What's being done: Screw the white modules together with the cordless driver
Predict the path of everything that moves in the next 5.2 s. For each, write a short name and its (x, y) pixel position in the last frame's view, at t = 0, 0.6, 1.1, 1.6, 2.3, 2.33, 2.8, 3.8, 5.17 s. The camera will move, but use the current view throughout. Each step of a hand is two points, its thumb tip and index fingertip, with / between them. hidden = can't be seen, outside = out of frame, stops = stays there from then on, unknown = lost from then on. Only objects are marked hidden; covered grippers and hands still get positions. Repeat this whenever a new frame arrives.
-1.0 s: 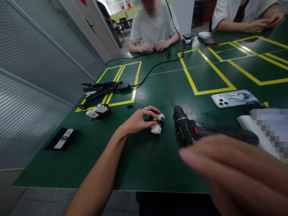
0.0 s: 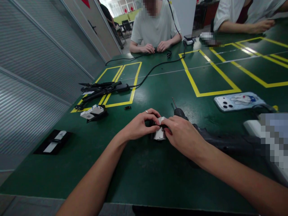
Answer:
white module with blue switch: (160, 130) (159, 128) (159, 128) (159, 128) (159, 128) (159, 128) (159, 128) (163, 122) (165, 121)
black mounting base: (152, 131) (151, 129) (151, 128) (151, 129) (151, 128) (151, 128) (151, 128) (147, 125) (100, 139)
small black clip: (162, 126) (162, 125) (163, 121) (162, 122) (132, 109) (131, 109) stops
left hand: (160, 128)/(160, 128) (159, 126)/(162, 125) (163, 125)/(164, 121) (163, 126)/(163, 122) (132, 111)/(132, 109) (131, 112)/(131, 110) (128, 111)/(128, 110) (151, 117)/(156, 114) (97, 121)/(94, 120)
right hand: (166, 130)/(161, 126) (169, 128)/(164, 125) (167, 126)/(164, 123) (169, 124)/(163, 122) (170, 124)/(164, 116) (170, 124)/(164, 117) (170, 122)/(164, 118) (164, 133)/(167, 105) (162, 129)/(171, 103)

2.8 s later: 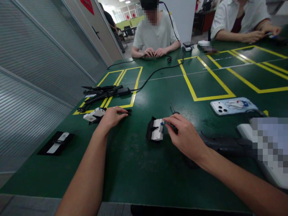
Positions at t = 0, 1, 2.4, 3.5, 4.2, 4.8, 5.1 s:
white module with blue switch: (158, 130) (161, 125) (163, 124) hidden (97, 135) (96, 137) (95, 136)
black mounting base: (150, 130) (147, 128) (101, 141) (106, 144) stops
left hand: (128, 114)/(128, 113) (151, 120)/(155, 117) (99, 123)/(96, 122) unknown
right hand: (168, 125)/(162, 121) (162, 135)/(166, 109) (160, 132)/(168, 107) (156, 135)/(162, 110) (156, 135)/(160, 114) (157, 133)/(159, 118) (158, 133)/(160, 119)

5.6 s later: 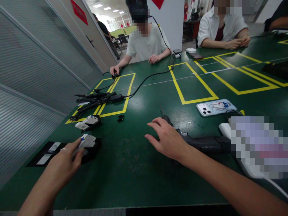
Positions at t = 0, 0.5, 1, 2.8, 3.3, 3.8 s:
white module with blue switch: (86, 143) (86, 150) (91, 153) (93, 151) hidden hidden
black mounting base: (94, 149) (94, 149) (99, 156) (103, 152) (103, 152) hidden
small black clip: (121, 120) (121, 120) (121, 120) (119, 117) (106, 133) (88, 148)
left hand: (86, 150)/(82, 139) (86, 156)/(85, 142) (87, 161)/(91, 148) (81, 152)/(88, 147) unknown
right hand: (147, 136)/(148, 125) (122, 153)/(126, 140) (108, 154)/(104, 140) (119, 122)/(120, 122) (111, 135)/(108, 130) (95, 149)/(92, 145)

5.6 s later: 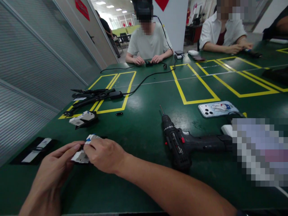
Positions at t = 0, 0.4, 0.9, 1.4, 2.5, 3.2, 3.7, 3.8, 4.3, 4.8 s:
white module with blue switch: (84, 151) (84, 150) (84, 151) (84, 151) (84, 153) (87, 151) (110, 144) (138, 131) (146, 137) (143, 129)
black mounting base: hidden hidden hidden hidden hidden (98, 146) (123, 140) (146, 131) (145, 138) (149, 130)
small black clip: (83, 147) (83, 146) (83, 147) (84, 146) (82, 150) (106, 141) (128, 132) (137, 129) hidden hidden
left hand: (82, 149)/(82, 145) (83, 148)/(82, 144) (85, 150)/(83, 144) (84, 147)/(85, 146) (85, 147)/(83, 149) (91, 147)/(92, 138) (110, 143)/(120, 126) (135, 128)/(146, 117) (150, 134)/(152, 122) (146, 126)/(146, 119)
right hand: (90, 151)/(89, 148) (89, 152)/(88, 148) (88, 151)/(89, 150) (88, 149)/(88, 144) (85, 149)/(86, 146) (87, 149)/(98, 133) (110, 138)/(109, 127) (140, 124)/(138, 114) (149, 132)/(143, 121) (198, 154)/(181, 132)

